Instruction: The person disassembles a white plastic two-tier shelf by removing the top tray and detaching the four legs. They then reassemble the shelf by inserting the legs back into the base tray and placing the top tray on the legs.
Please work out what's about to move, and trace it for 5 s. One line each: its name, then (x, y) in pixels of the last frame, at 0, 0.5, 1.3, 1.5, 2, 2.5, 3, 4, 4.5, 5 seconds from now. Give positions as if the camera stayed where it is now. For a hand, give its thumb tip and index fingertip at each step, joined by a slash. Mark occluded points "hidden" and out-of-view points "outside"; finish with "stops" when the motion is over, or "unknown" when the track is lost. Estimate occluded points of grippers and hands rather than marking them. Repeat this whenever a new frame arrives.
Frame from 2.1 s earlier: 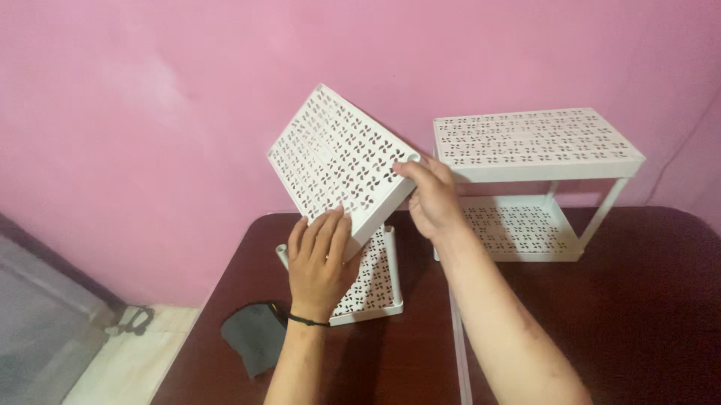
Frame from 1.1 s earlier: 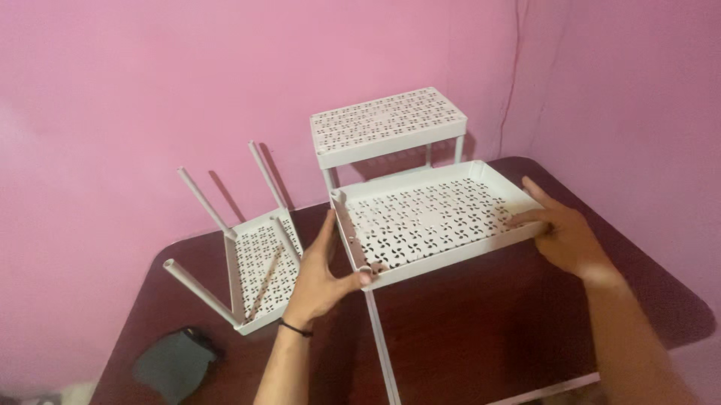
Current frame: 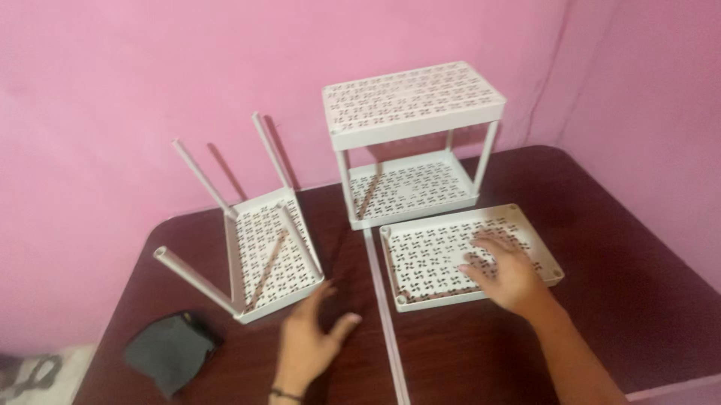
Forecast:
white perforated plastic tray: (272, 254) (268, 254) (250, 261) (248, 256) (252, 246) stops
white plastic tube leg: (197, 281) (212, 281) (316, 219) (318, 212) (317, 222) (323, 236) (322, 241) (316, 229) (313, 237) (306, 226)
white plastic tube leg: (300, 241) (306, 234) (286, 162) stops
left hand: (356, 318)/(325, 284) (257, 314)/(223, 294) (300, 274)/(293, 267) (295, 258)/(290, 267) (305, 258)/(287, 246) (311, 262)/(287, 242) stops
right hand: (455, 266)/(468, 239) (318, 290)/(329, 253) (318, 234)/(314, 229) (316, 237)/(316, 237) (313, 238)/(314, 240) (314, 247)/(323, 266) (311, 258)/(325, 271) (309, 252)/(319, 268) (306, 258)/(317, 272) (313, 245)/(308, 244)

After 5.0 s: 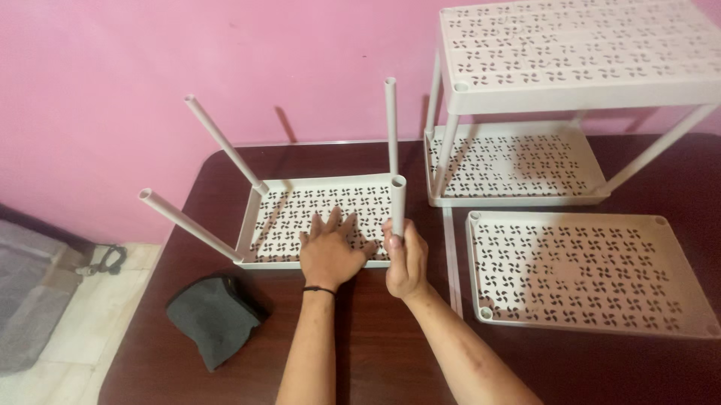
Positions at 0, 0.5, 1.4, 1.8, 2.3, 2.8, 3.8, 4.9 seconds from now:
white perforated plastic tray: (321, 220) (315, 218) (316, 218) (316, 219) (324, 210) (324, 218) (306, 224) (306, 221)
white plastic tube leg: (398, 214) (391, 211) (411, 186) (444, 231) (556, 220) stops
white plastic tube leg: (392, 126) (392, 126) (392, 126) (392, 126) (392, 126) (392, 126) (389, 180) (374, 181)
left hand: (374, 245)/(352, 215) (362, 236)/(346, 216) (363, 233)/(344, 216) (371, 235)/(356, 224) (475, 294)/(481, 250) (354, 225)/(327, 202) (354, 225)/(333, 213) (368, 234)/(328, 209)
right hand: (391, 230)/(383, 225) (376, 228)/(384, 214) (387, 216)/(389, 203) (466, 230)/(452, 213) (559, 224)/(552, 212) (393, 196)/(403, 174) (377, 211)/(384, 194) (366, 210)/(376, 198)

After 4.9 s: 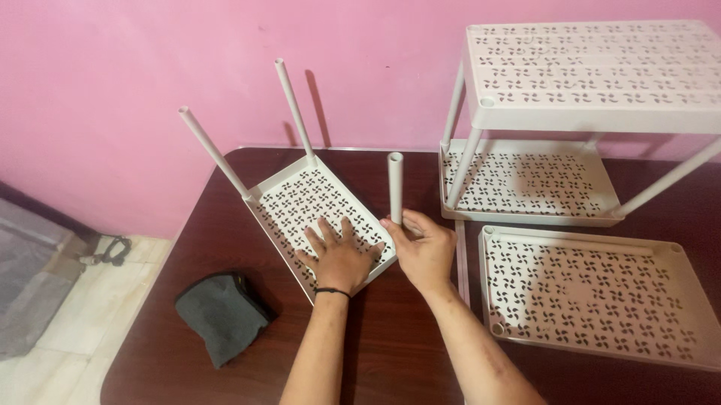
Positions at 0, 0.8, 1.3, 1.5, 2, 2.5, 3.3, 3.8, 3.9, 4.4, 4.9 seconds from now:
white perforated plastic tray: (321, 228) (348, 222) (341, 221) (350, 225) (339, 239) (329, 217) stops
white plastic tube leg: (395, 194) (460, 219) (547, 245) (560, 243) (580, 253) stops
white plastic tube leg: (295, 110) (295, 110) (295, 110) (295, 110) (295, 110) (406, 211) (402, 203) (401, 207) (403, 208) (402, 211) (409, 175)
left hand: (381, 245)/(341, 217) (370, 278)/(370, 231) (391, 255)/(381, 216) (379, 277)/(386, 230) (322, 284)/(336, 276) (367, 236)/(349, 228) (367, 238)/(355, 227) (369, 241)/(356, 226) (369, 240)/(355, 226) (368, 240)/(356, 227) (366, 240)/(350, 225)
right hand: (383, 221)/(393, 210) (485, 241)/(475, 224) (568, 255)/(559, 247) (564, 250)/(560, 239) (426, 225)/(451, 192) (390, 234)/(406, 222) (391, 238)/(397, 226) (385, 240)/(397, 222) (388, 243)/(391, 226) (389, 244)/(394, 234) (417, 232)/(420, 215)

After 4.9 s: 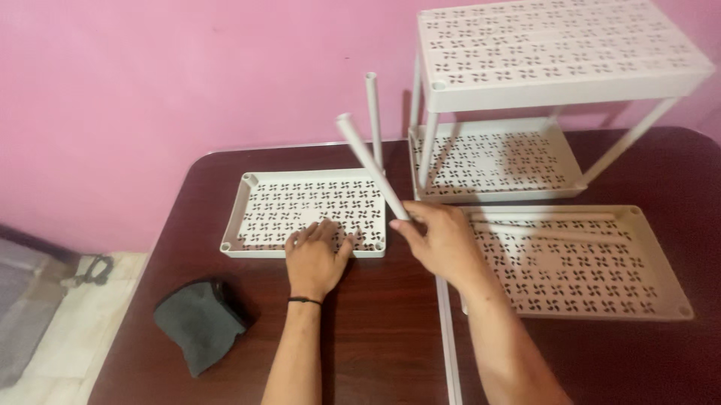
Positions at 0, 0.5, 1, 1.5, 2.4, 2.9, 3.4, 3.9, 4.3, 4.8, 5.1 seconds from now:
white perforated plastic tray: (308, 214) (329, 216) (329, 216) (313, 224) (311, 221) (310, 224) stops
white plastic tube leg: (375, 171) (556, 224) (588, 235) (575, 247) stops
white plastic tube leg: (374, 119) (374, 119) (374, 119) (374, 119) (397, 186) (394, 186) (390, 183) stops
left hand: (350, 237)/(334, 224) (503, 243)/(483, 206) (492, 241)/(472, 218) (351, 270)/(324, 230) (378, 252)/(338, 216) stops
right hand: (396, 225)/(399, 208) (584, 239)/(571, 222) (591, 239)/(589, 214) (387, 212)/(416, 177) (387, 219)/(392, 204) (383, 215)/(395, 203) (384, 218)/(394, 201) (392, 213)/(399, 202) (381, 211)/(397, 208) (386, 214)/(390, 201) (381, 217)/(392, 204)

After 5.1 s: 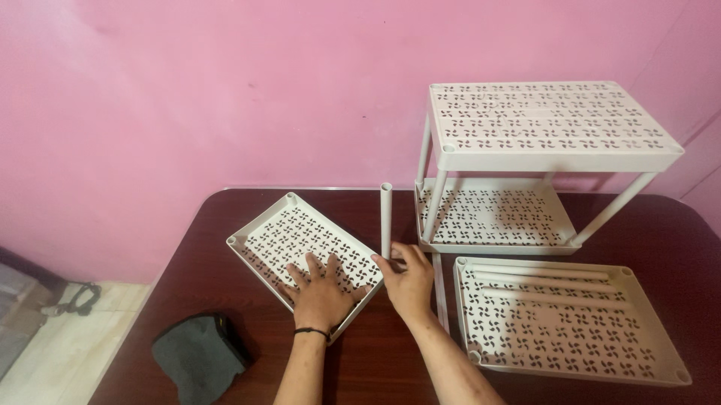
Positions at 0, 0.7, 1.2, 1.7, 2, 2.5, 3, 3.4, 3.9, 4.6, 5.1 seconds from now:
white perforated plastic tray: (564, 320) (564, 320) (564, 320) (564, 320) (564, 320) (564, 320) (564, 320) (564, 320) (550, 311) (552, 327) (484, 320)
white plastic tube leg: (385, 223) (383, 222) (381, 220) (383, 220) (381, 219) (382, 222) (373, 220) (476, 271) (543, 292) (328, 251) (328, 251)
left hand: (372, 288)/(331, 255) (371, 285)/(331, 252) (372, 284)/(333, 251) (378, 287)/(333, 251) (377, 286)/(334, 252) (380, 285)/(336, 251) (383, 287)/(337, 251) (446, 322)/(413, 253) (520, 342)/(488, 277) (495, 394)/(496, 300) (442, 378)/(422, 295)
right hand: (376, 258)/(387, 246) (374, 255)/(386, 244) (379, 254)/(382, 240) (379, 253)/(387, 244) (382, 255)/(385, 243) (380, 254)/(382, 239) (385, 247)/(389, 230) (521, 275)/(512, 258) (590, 305)/(576, 282) (609, 316)/(616, 281) (549, 309)/(563, 271)

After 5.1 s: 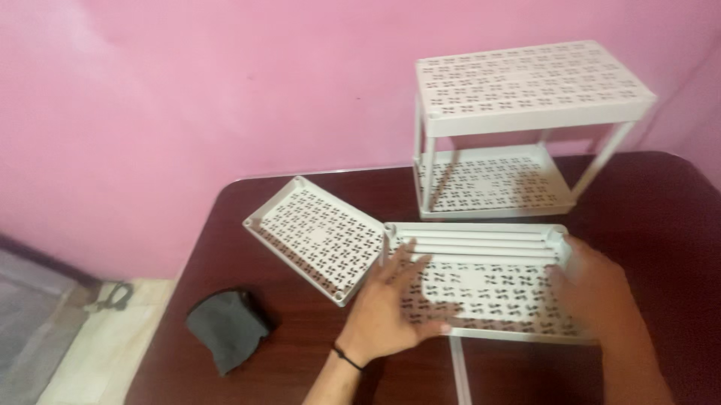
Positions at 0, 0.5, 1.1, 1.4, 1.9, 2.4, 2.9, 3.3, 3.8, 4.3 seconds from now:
white perforated plastic tray: (484, 281) (345, 249) (322, 240) (324, 232) (320, 214) (290, 196) (286, 189) (280, 192) (266, 191) (267, 190)
white perforated plastic tray: (317, 236) (317, 236) (317, 236) (324, 243) (322, 226) (293, 211) (290, 205) (285, 209) (272, 208) (272, 207)
left hand: (445, 331)/(424, 259) (301, 222)/(284, 204) (292, 211)/(270, 187) (258, 212)/(254, 215) (252, 210)/(248, 221) (255, 234)/(231, 215) (246, 231)/(228, 218) (235, 233)/(218, 221) (235, 229)/(205, 218) (244, 228)/(205, 220)
right hand: (549, 270)/(561, 235) (413, 251)/(415, 228) (362, 264)/(402, 216) (364, 264)/(399, 226) (383, 222)/(398, 200) (334, 233)/(365, 182) (343, 222)/(353, 194) (347, 226)/(351, 202) (338, 220)/(342, 211) (331, 219)/(339, 213)

